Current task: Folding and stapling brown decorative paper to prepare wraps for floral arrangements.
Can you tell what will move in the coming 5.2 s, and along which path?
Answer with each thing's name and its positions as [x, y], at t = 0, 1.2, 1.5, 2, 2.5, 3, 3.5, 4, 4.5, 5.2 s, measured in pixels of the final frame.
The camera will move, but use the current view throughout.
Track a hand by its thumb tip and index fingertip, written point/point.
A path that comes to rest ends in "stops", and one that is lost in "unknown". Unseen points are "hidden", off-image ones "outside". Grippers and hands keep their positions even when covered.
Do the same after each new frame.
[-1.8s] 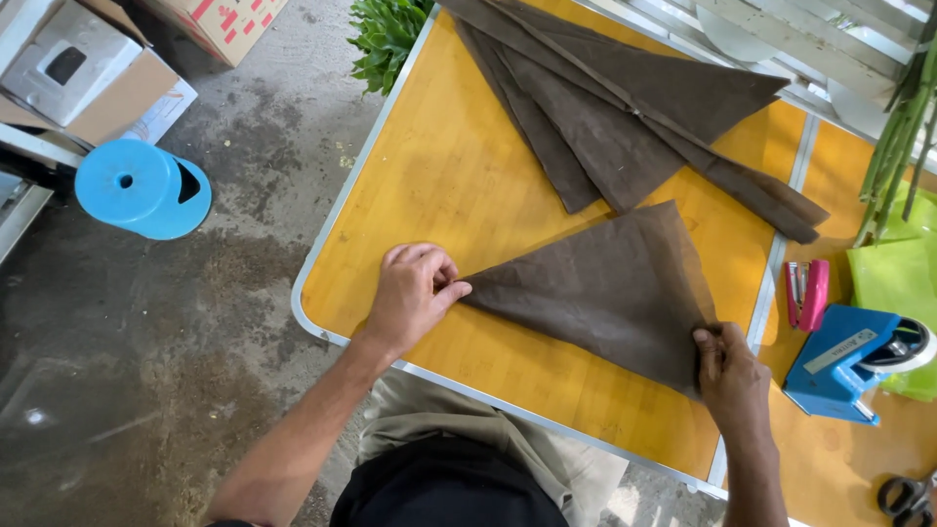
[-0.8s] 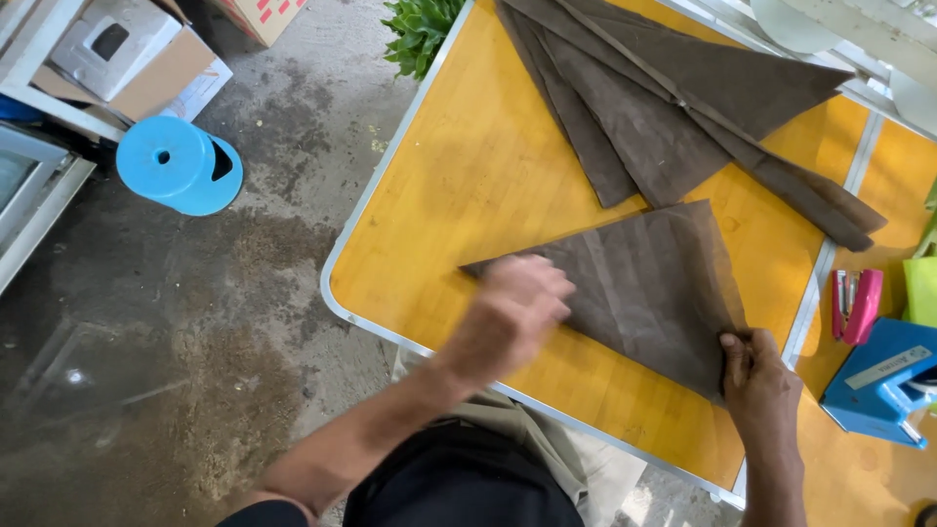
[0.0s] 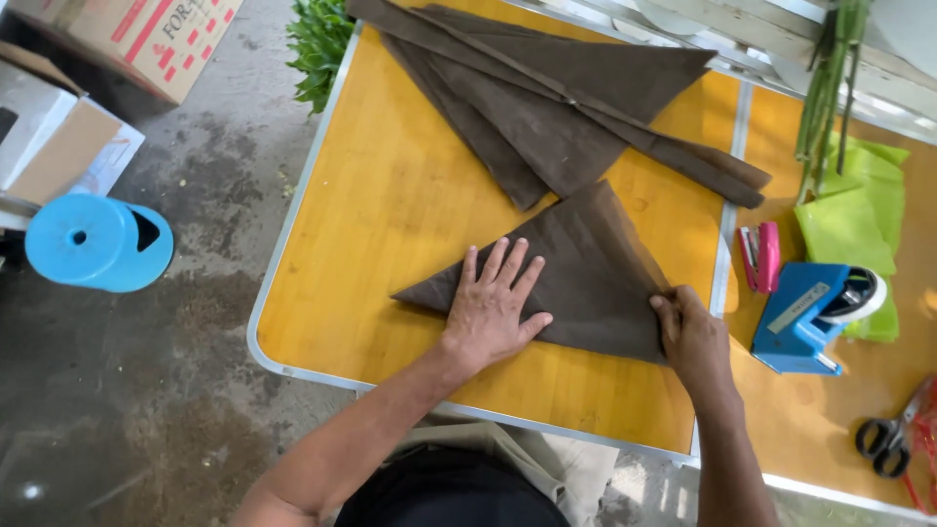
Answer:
folded brown paper triangle: [571, 285] [604, 304] [599, 307] [595, 303] [637, 307] [612, 267] [603, 250] [591, 242] stops
pink stapler: [761, 256] [761, 256] [761, 256] [761, 256] [761, 256] [761, 256] [760, 238] [580, 266] [698, 223] [638, 251]
left hand: [551, 321]/[539, 262] [578, 347]/[583, 282] [579, 341]/[582, 279] [576, 342]/[580, 285] [576, 356]/[577, 299] [574, 305]/[570, 254] [584, 293]/[570, 238] [560, 278]/[568, 237] [573, 283]/[566, 236] [591, 304]/[567, 235]
right hand: [649, 298]/[660, 302] [603, 226]/[611, 223] [596, 212]/[605, 206] [591, 200]/[596, 203] [565, 258]/[569, 231] [552, 238]/[560, 204] [750, 254]/[776, 236] [572, 284]/[589, 258] [684, 241]/[707, 219] [632, 267]/[647, 244]

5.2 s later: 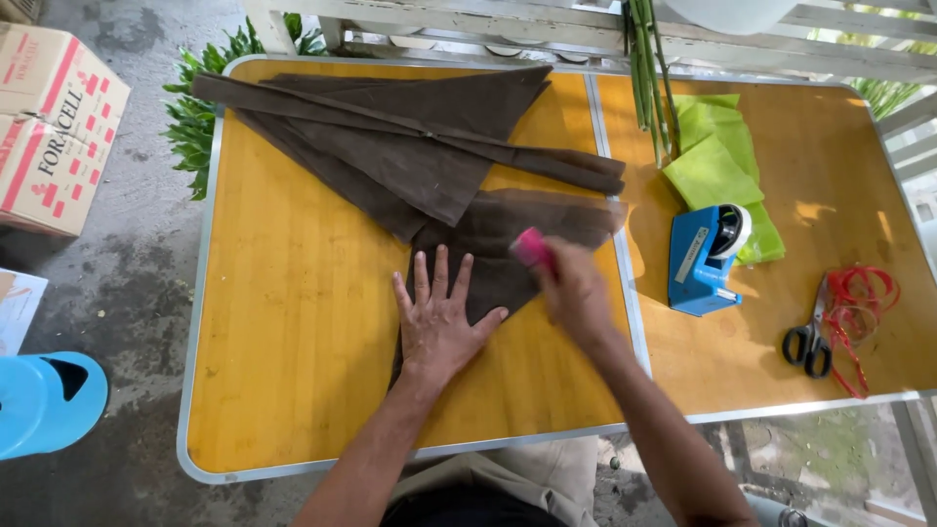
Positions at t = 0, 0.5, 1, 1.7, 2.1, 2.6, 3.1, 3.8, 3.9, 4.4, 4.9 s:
folded brown paper triangle: [492, 258] [494, 262] [474, 290] [479, 287] [480, 287] [481, 289] [472, 290] [480, 283] stops
pink stapler: [534, 252] [544, 231] [493, 289] [391, 371] [414, 360] [390, 375] [484, 294] [440, 322] [465, 301] [590, 206] [544, 242]
left hand: [508, 313]/[469, 257] [482, 300]/[477, 261] [504, 252]/[508, 249] [490, 254]/[510, 240] [490, 254]/[508, 240] [492, 257]/[510, 242] [491, 258]/[507, 243] [487, 258]/[506, 240] [490, 255]/[508, 231] [491, 263]/[507, 235] [490, 257]/[508, 220]
right hand: [537, 267]/[541, 243] [548, 245]/[550, 219] [503, 294]/[497, 278] [407, 383]/[397, 364] [440, 371]/[426, 349] [406, 383]/[398, 366] [495, 302]/[488, 284] [451, 334]/[445, 313] [476, 319]/[471, 294] [585, 223]/[597, 202] [543, 254]/[548, 235]

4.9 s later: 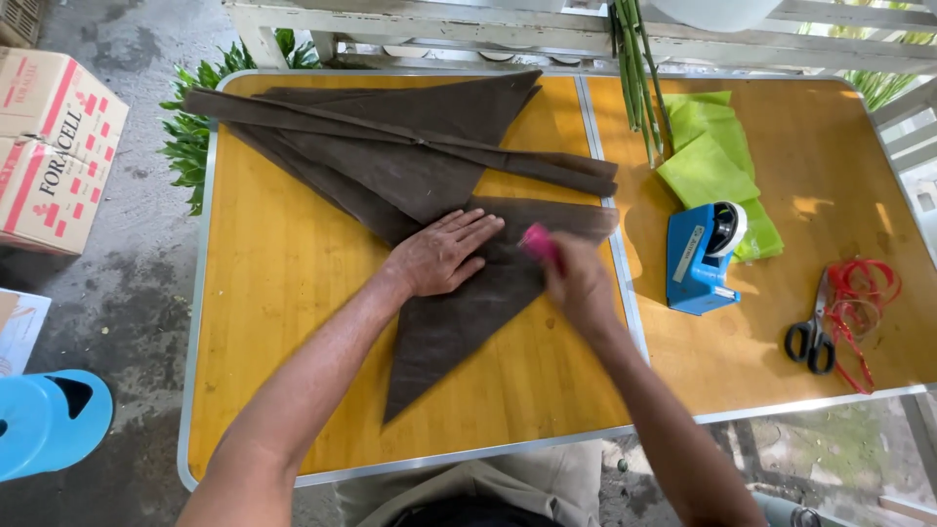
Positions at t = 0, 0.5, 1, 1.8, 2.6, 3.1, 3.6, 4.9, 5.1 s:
folded brown paper triangle: [476, 288] [476, 286] [478, 288] [480, 287] [471, 295] [473, 298] [469, 374] [436, 391] [438, 387]
pink stapler: [540, 244] [578, 197] [437, 351] [562, 232] [515, 302] [550, 333] [559, 350] [543, 264] [540, 264]
left hand: [487, 261]/[503, 224] [481, 262]/[499, 229] [481, 257]/[501, 234] [477, 258]/[497, 233] [479, 250]/[490, 223] [478, 354]/[437, 316] [472, 356]/[479, 313] [495, 279]/[492, 252] [493, 271]/[500, 255]
right hand: [540, 257]/[544, 237] [576, 216]/[585, 192] [450, 355]/[441, 344] [563, 244]/[570, 225] [517, 321]/[517, 292] [552, 349]/[556, 323] [550, 366]/[555, 337] [543, 277]/[548, 256] [537, 277]/[542, 256]

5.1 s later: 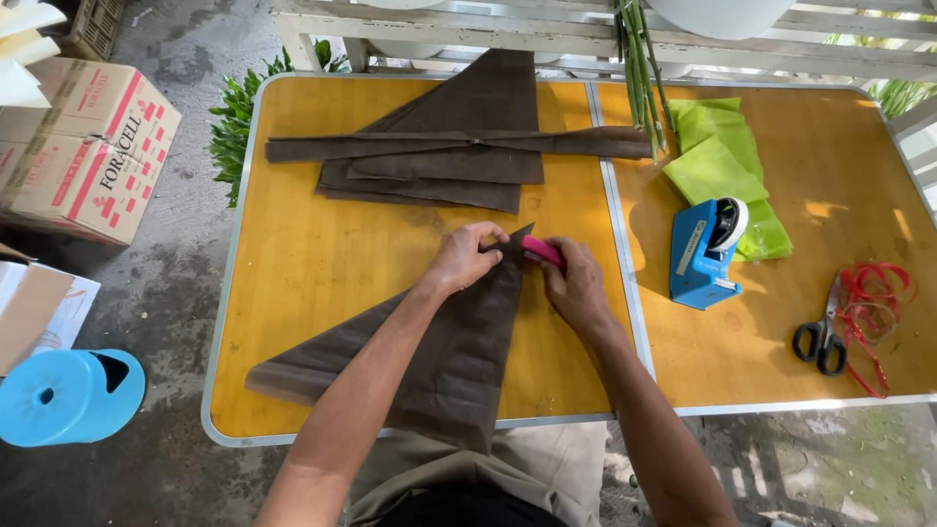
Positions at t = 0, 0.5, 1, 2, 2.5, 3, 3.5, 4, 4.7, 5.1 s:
folded brown paper triangle: [439, 359] [441, 355] [446, 347] [454, 354] [464, 346] [469, 334] [453, 348] [455, 306] [424, 256] [424, 256]
pink stapler: [543, 250] [542, 255] [545, 258] [518, 259] [536, 269] [535, 268] [521, 256] [510, 277] [499, 293] [495, 303]
left hand: [498, 255]/[506, 241] [503, 251]/[519, 239] [503, 245]/[518, 232] [495, 238]/[513, 232] [563, 205]/[547, 184] [547, 199]/[532, 163] [504, 242]/[480, 212] [461, 237]/[455, 230] [467, 266]/[476, 250] [481, 345]/[464, 277]
right hand: [540, 264]/[546, 243] [545, 266]/[548, 248] [546, 271]/[553, 252] [530, 270]/[529, 248] [525, 272]/[530, 255] [517, 270]/[533, 251] [526, 268]/[533, 248] [518, 285]/[519, 265] [505, 303]/[502, 281] [502, 316]/[497, 293]

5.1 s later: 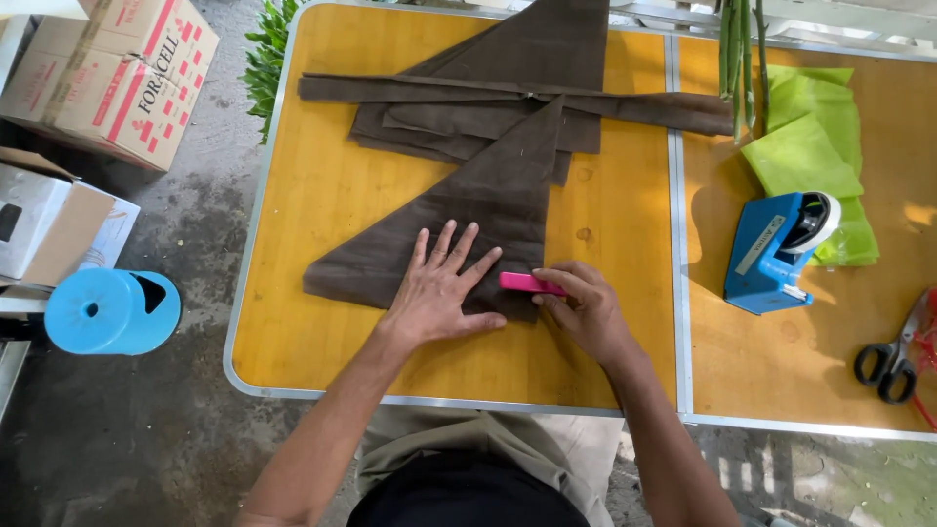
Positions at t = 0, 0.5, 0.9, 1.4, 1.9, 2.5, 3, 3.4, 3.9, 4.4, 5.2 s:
folded brown paper triangle: [461, 227] [461, 227] [461, 227] [461, 227] [479, 242] [476, 300] [416, 276] [378, 289] [336, 217] [473, 144] [477, 76]
stack of brown paper triangles: [505, 81] [505, 81] [505, 81] [505, 81] [505, 81] [505, 81] [505, 81] [505, 81] [505, 81] [505, 81] [478, 102]
long brown paper strip: [529, 95] [529, 95] [529, 95] [529, 95] [529, 95] [529, 95] [530, 123] [499, 180] [632, 233] [590, 303] [517, 319]
pink stapler: [527, 283] [530, 284] [542, 287] [547, 291] [644, 257] [708, 281] stops
left hand: [507, 328]/[497, 252] [537, 243]/[526, 200] [581, 231]/[555, 187] [579, 231]/[559, 176] [459, 223]/[433, 167] [466, 247]/[453, 237] [389, 248]/[391, 229] [343, 262]/[338, 266] [305, 181]/[326, 134] [505, 100]/[508, 91] [483, 173]/[463, 97]
right hand: [533, 298]/[531, 274] [533, 296]/[530, 273] [533, 303]/[547, 288] [527, 301]/[547, 291] [646, 279]/[659, 277] [633, 252]/[636, 246] [531, 129]/[535, 112] [499, 195]/[502, 187] [628, 253]/[620, 245] [591, 327]/[599, 291] [520, 342]/[522, 310]

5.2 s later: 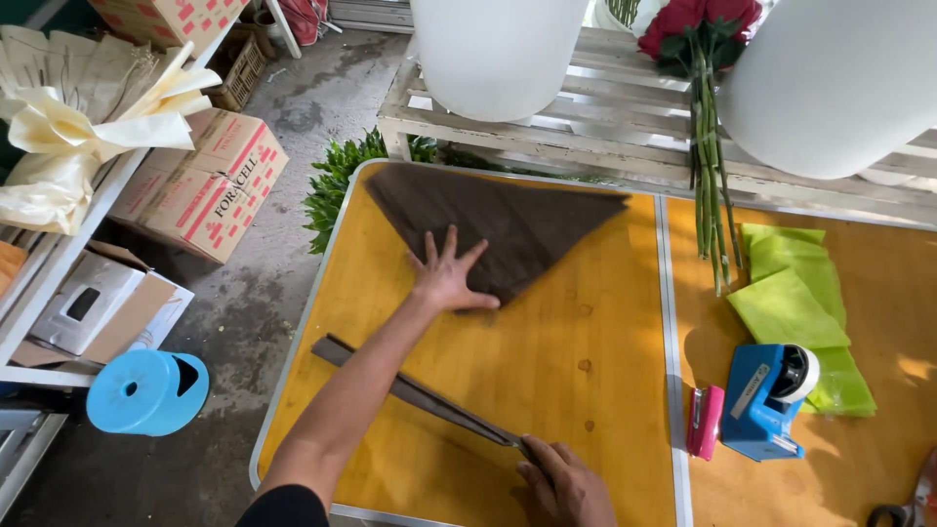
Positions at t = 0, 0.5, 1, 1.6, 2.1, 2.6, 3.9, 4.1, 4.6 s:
folded brown paper triangle: [495, 231] [462, 203] [454, 213] stops
stack of brown paper triangles: [495, 249] [461, 223] [447, 233] stops
long brown paper strip: [521, 444] [572, 434] [657, 367] [559, 372] [515, 398] [539, 393] [540, 387] [526, 380] [561, 347]
left hand: [497, 307]/[483, 242] [471, 266]/[446, 204] outside [519, 335]/[477, 263] [503, 360]/[479, 292] [538, 392]/[503, 307] [530, 366]/[542, 349] [529, 366]/[538, 366] [555, 333]/[566, 330]
right hand: [523, 468]/[527, 435] [577, 449]/[573, 431] [667, 375]/[652, 361] [556, 383]/[562, 363] [511, 410]/[528, 381] [543, 398]/[541, 386] [541, 410]/[539, 391] [605, 440]/[606, 427] [881, 513]/[889, 519]

